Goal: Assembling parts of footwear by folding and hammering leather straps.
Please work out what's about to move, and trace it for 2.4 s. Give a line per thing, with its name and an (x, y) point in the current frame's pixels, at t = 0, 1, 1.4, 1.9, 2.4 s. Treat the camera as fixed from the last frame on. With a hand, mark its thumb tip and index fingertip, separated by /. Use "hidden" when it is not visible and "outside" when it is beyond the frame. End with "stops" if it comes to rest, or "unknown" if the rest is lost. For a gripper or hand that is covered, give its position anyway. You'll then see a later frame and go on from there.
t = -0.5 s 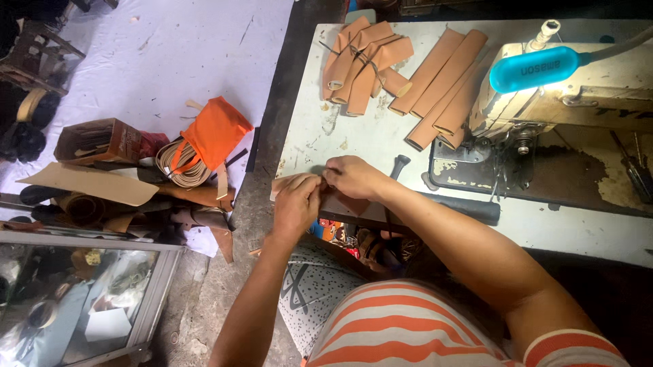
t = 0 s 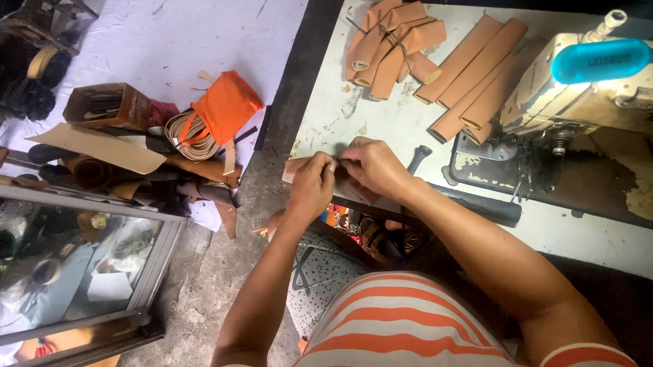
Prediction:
left hand: (331, 166)/(331, 166) (328, 169)/(331, 166) (330, 166)/(336, 166) (329, 170)/(331, 169) (318, 172)/(316, 166)
right hand: (348, 165)/(341, 159) (347, 166)/(341, 162) (346, 162)/(343, 159) (350, 160)/(351, 161) (341, 165)/(360, 153)

